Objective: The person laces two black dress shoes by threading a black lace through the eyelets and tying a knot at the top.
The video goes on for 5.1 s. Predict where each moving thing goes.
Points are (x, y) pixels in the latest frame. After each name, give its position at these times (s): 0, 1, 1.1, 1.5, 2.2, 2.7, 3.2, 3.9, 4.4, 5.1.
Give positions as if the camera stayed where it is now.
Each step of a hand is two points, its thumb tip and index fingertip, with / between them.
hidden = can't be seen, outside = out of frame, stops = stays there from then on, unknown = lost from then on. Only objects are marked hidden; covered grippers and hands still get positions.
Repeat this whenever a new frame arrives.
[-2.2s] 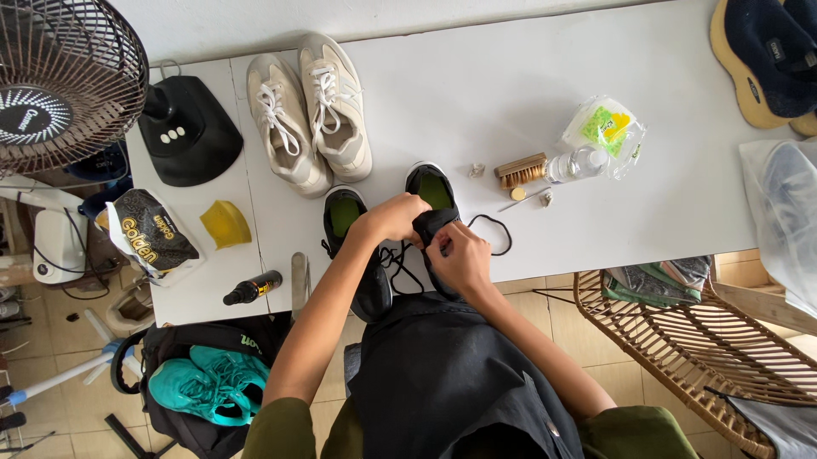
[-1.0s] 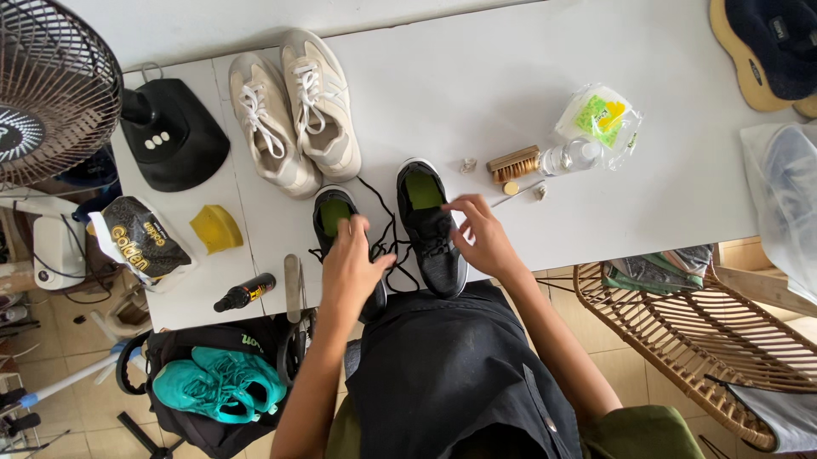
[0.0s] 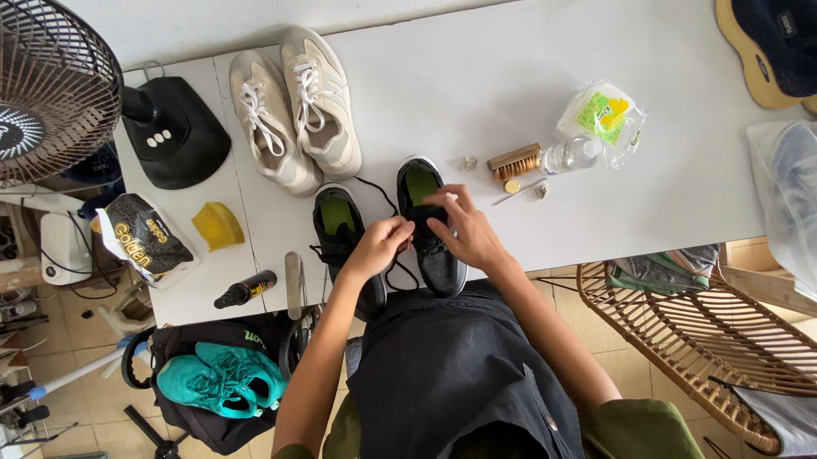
black shoelace: (426, 241) (425, 243) (428, 241) (444, 247) (460, 250) (443, 240) stops
left hand: (413, 224)/(410, 241) (406, 250)/(403, 254) (405, 246)/(406, 224) (405, 262)/(396, 264) (460, 255)/(448, 205) (445, 231)/(429, 224) stops
right hand: (427, 222)/(424, 205) (424, 256)/(421, 255) (439, 262)/(432, 262) (503, 237)/(503, 237) (517, 201)/(527, 199) (450, 244)/(454, 246) (451, 240)/(455, 247) (452, 244)/(452, 245) (449, 237)/(455, 227) (449, 233)/(451, 228)

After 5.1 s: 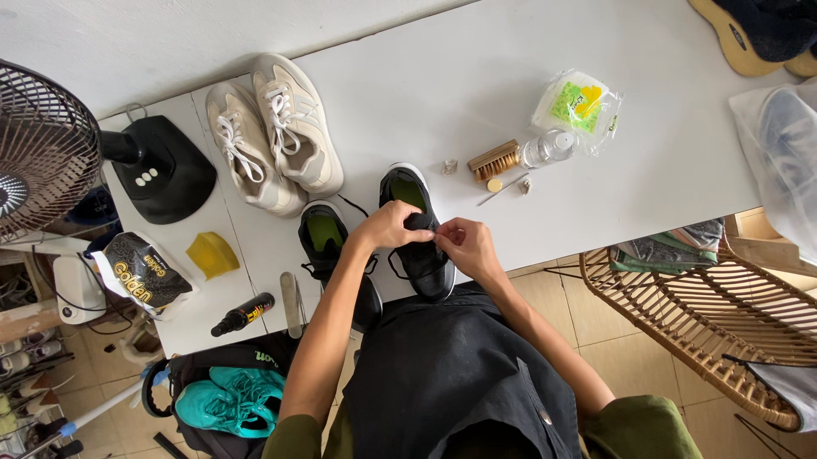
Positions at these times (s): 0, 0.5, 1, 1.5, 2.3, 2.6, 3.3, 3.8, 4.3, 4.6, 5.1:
black shoelace: (431, 241) (443, 232) (421, 245) (418, 250) (408, 321) (406, 323) (436, 350) (447, 354) (423, 254) (419, 249) (413, 250)
left hand: (434, 234)/(408, 234) (435, 224)/(405, 225) (399, 246)/(387, 254) (375, 286)/(372, 307) (396, 284)/(373, 271) (393, 257)/(373, 240) (393, 267)/(385, 244) (403, 266)/(391, 248) (399, 303)/(402, 288) (394, 237)/(389, 233) (400, 242)/(395, 239)
right hand: (434, 238)/(436, 233) (623, 162)/(617, 158) (436, 235)/(439, 229) (464, 250)/(459, 248) (431, 228)/(449, 199) (430, 195)/(437, 161) (448, 167)/(448, 164) (454, 178)/(453, 175) (438, 217)/(440, 212) (415, 240)/(418, 239) (401, 237)/(403, 239)

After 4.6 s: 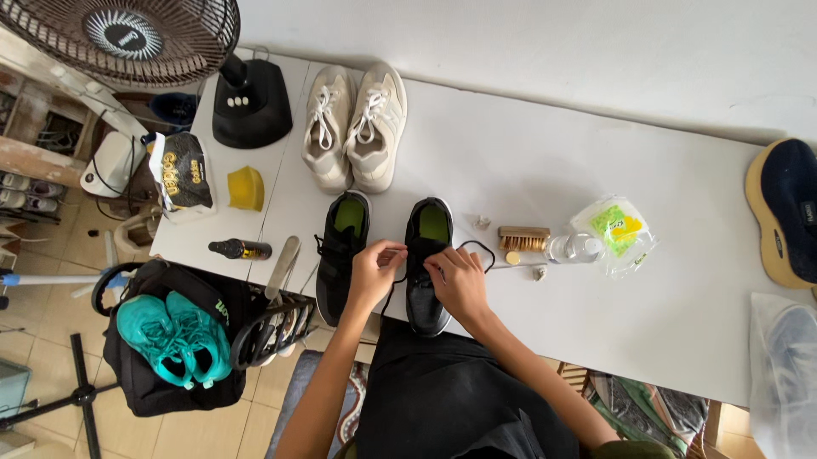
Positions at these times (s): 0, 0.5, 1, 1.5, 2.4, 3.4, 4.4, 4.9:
black sneaker with green insole: (429, 265) (429, 266) (424, 275) (454, 267) (451, 263) (449, 258) (456, 259) (457, 262)
black shoelace: (423, 274) (417, 272) (417, 278) (433, 272) (422, 256) (436, 270) stops
left hand: (407, 253)/(404, 248) (410, 260)/(407, 256) (393, 266)/(396, 268) (381, 313)/(380, 321) (349, 252)/(346, 267) (419, 262)/(424, 260) (428, 255)/(429, 258) (437, 282)/(435, 268)
right hand: (425, 263)/(427, 264) (413, 255)/(414, 258) (427, 246)/(431, 246) (449, 233)/(456, 239) (445, 240)/(453, 250) (439, 238)/(447, 249) (441, 258)/(440, 251) (443, 275)/(443, 263)

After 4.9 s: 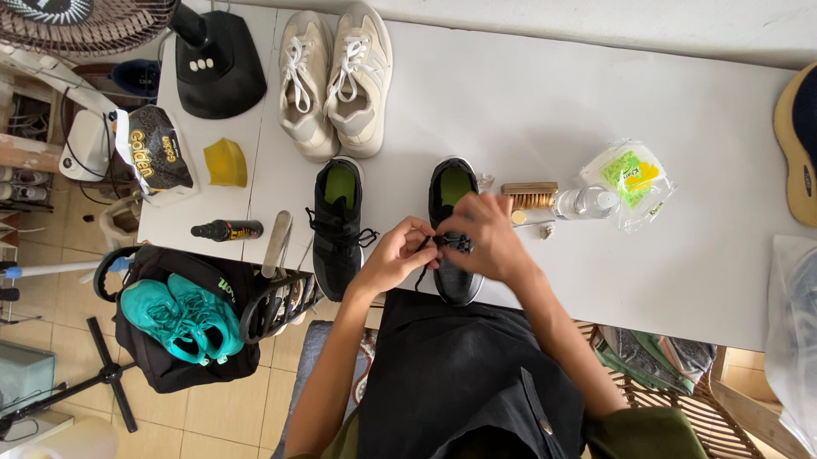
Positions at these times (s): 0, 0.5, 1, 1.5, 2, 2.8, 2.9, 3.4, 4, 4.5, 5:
black sneaker with green insole: (456, 231) (456, 231) (456, 231) (460, 229) (458, 229) (458, 228) (458, 229) (460, 236) (467, 242) (464, 246) (442, 246)
black shoelace: (442, 244) (462, 251) (454, 244) (460, 239) (462, 244) (467, 240) (468, 242) (486, 236) (467, 254) (492, 245) (454, 253)
left hand: (439, 253)/(436, 238) (462, 276)/(468, 260) (432, 259)/(441, 223) (465, 228)/(469, 225) (463, 228)/(458, 227) (474, 229)/(469, 229) (475, 230)/(472, 229) (487, 231)/(481, 234) (489, 230)/(492, 234) (496, 241)/(486, 241) (438, 215)/(429, 204)
right hand: (445, 244)/(444, 231) (478, 268)/(479, 265) (466, 245)/(466, 238) (480, 232)/(478, 224) (476, 233)/(479, 223) (484, 231)/(482, 225) (483, 230)/(482, 225) (666, 241)/(654, 243) (483, 243)/(496, 225) (532, 239)/(534, 250) (489, 252)/(503, 232)

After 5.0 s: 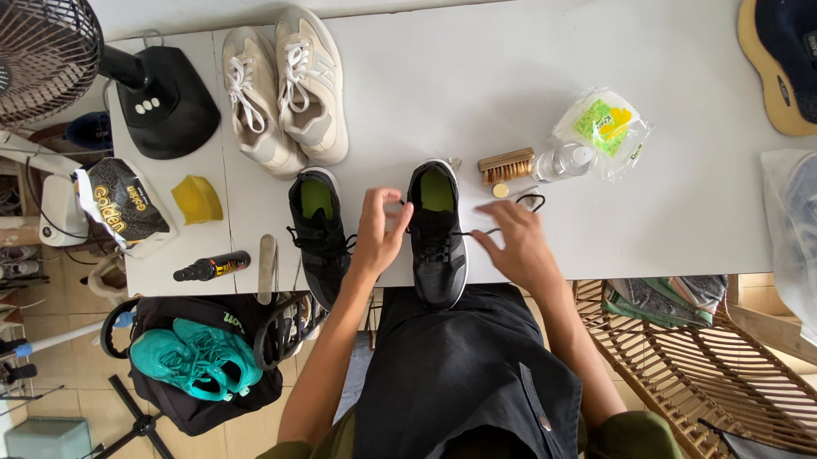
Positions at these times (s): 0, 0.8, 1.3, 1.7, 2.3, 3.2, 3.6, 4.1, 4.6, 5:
black shoelace: (442, 241) (432, 248) (423, 249) (416, 273) (418, 312) (429, 253) stops
left hand: (415, 207)/(404, 198) (402, 245)/(400, 255) (349, 300)/(354, 317) (351, 265)/(342, 271) (373, 237)/(348, 220) (427, 232)/(415, 203) (444, 223)/(415, 234) (441, 223)/(420, 230) (440, 216)/(427, 226) (441, 216)/(430, 223)
right hand: (474, 233)/(484, 209) (445, 235)/(453, 237) (447, 257)/(447, 253) (468, 256)/(449, 249) (447, 185)/(447, 181) (464, 247)/(456, 242) (437, 257)/(435, 252) (431, 251)/(433, 253) (442, 245)/(442, 242) (437, 243)/(436, 245)

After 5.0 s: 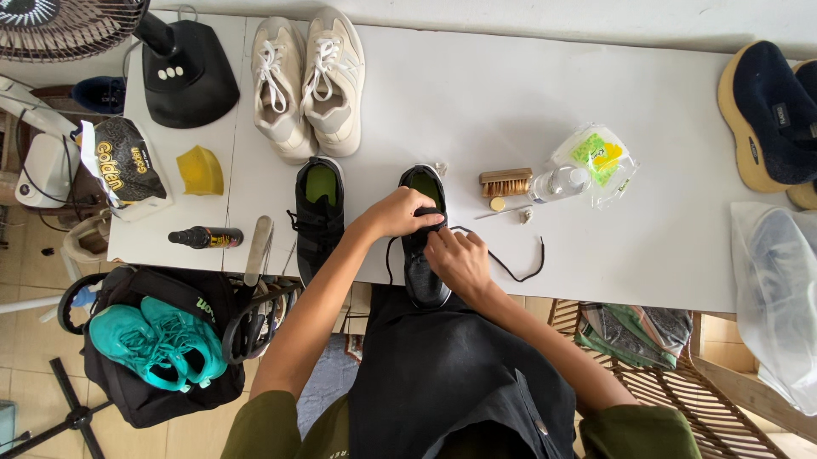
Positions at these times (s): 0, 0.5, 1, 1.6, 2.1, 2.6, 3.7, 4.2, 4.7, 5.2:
black shoelace: (428, 250) (427, 253) (425, 242) (426, 243) (431, 271) (431, 280) (436, 276) (439, 276) (441, 259) (439, 255)
left hand: (441, 218)/(429, 223) (445, 222)/(433, 220) (397, 233)/(389, 243) (350, 268)/(365, 291) (428, 169)/(416, 149) (412, 156)/(405, 131) (418, 161)/(406, 132) (424, 149)/(412, 124) (408, 174)/(395, 146) (418, 141)/(402, 117)
right hand: (435, 241)/(435, 243) (446, 233)/(443, 231) (453, 230)/(456, 231) (477, 246)/(465, 238) (468, 157)/(486, 162) (484, 124)/(490, 116) (498, 145)/(528, 104) (508, 116)/(513, 109) (510, 131)/(514, 128) (518, 112)/(525, 109)

